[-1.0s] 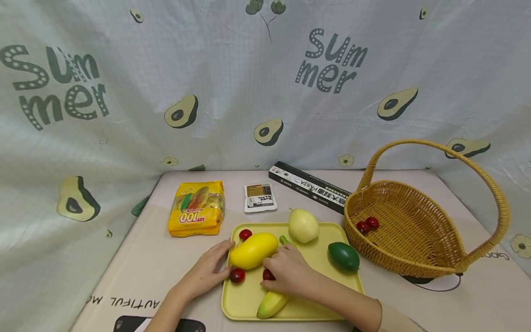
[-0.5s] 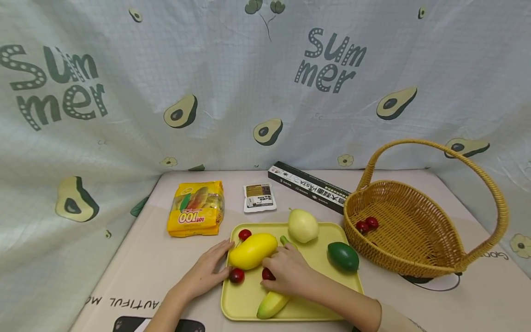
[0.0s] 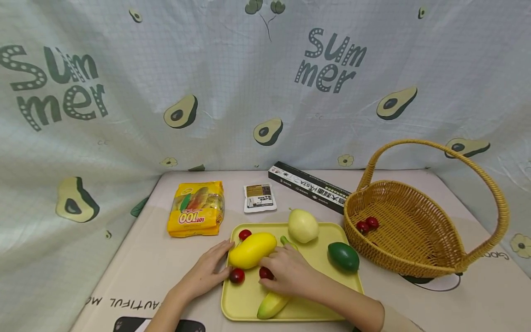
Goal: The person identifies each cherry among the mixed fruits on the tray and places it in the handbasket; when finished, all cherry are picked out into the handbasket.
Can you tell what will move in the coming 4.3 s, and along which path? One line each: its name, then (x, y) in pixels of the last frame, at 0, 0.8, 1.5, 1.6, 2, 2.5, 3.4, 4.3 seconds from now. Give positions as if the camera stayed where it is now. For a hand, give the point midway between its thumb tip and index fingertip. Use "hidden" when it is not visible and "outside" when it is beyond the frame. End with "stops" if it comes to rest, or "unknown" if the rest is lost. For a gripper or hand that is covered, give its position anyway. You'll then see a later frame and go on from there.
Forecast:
red cherry: (265, 273) (272, 263) (290, 245) (294, 244) (308, 233) (328, 224) (361, 212) (375, 226)
right hand: (258, 277) (264, 265) (281, 248) (284, 245) (300, 234) (320, 225) (353, 211) (368, 228)

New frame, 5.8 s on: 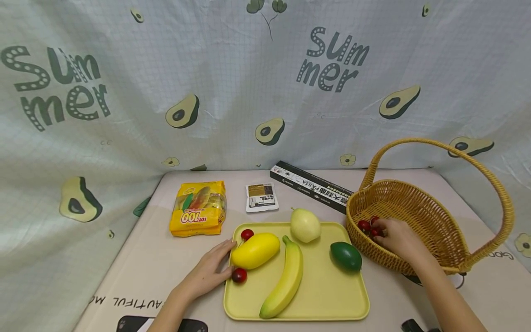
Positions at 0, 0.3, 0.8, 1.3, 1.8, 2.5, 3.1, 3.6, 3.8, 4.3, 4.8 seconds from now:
right hand: (370, 234) (370, 232) (369, 226) (359, 219) (333, 220) (291, 237) (262, 259) (240, 277) (236, 281) stops

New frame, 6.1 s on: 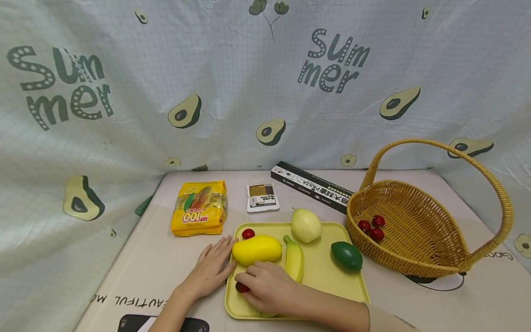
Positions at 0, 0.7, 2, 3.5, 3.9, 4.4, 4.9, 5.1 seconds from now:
dark red cherry: (242, 286) (243, 279) (287, 237) (363, 209) (369, 211) (370, 216) stops
right hand: (236, 287) (235, 280) (282, 239) (357, 208) (363, 213) (365, 217) (367, 220) (368, 221)

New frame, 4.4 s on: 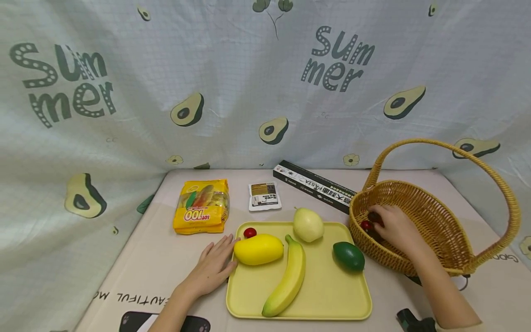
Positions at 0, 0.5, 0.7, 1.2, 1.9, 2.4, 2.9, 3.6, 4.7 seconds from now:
right hand: (368, 217) (370, 220) (370, 221) (369, 224) (369, 225) (369, 219) (361, 213) (330, 211) (296, 222)

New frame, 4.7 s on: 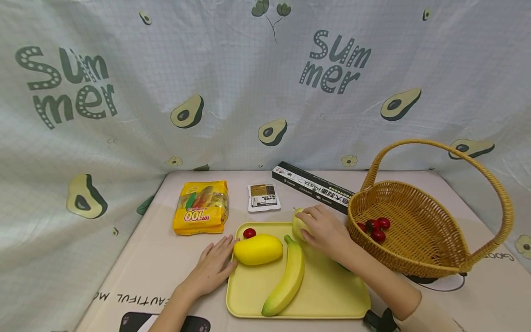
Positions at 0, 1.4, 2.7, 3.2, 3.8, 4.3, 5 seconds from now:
red cherry: (249, 233) (249, 233) (252, 235) (259, 234) (262, 236) (265, 234) (268, 233)
right hand: (295, 222) (266, 219) (251, 235) (255, 234) (258, 235) (261, 237) (264, 234)

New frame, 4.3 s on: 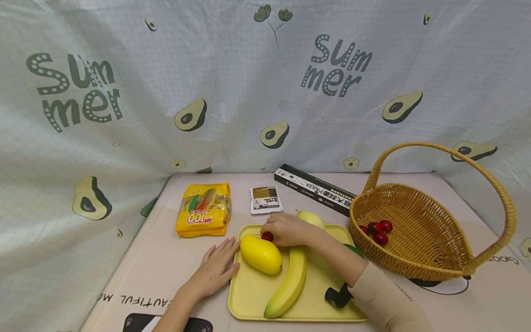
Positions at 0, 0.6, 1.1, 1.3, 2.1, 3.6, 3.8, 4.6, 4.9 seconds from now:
red cherry: (267, 236) (271, 235) (276, 232) (283, 230) (307, 222) (383, 215) (388, 220) (391, 231) (391, 233)
right hand: (263, 239) (267, 236) (272, 233) (278, 232) (303, 224) (378, 218) (383, 222) (386, 233) (386, 235)

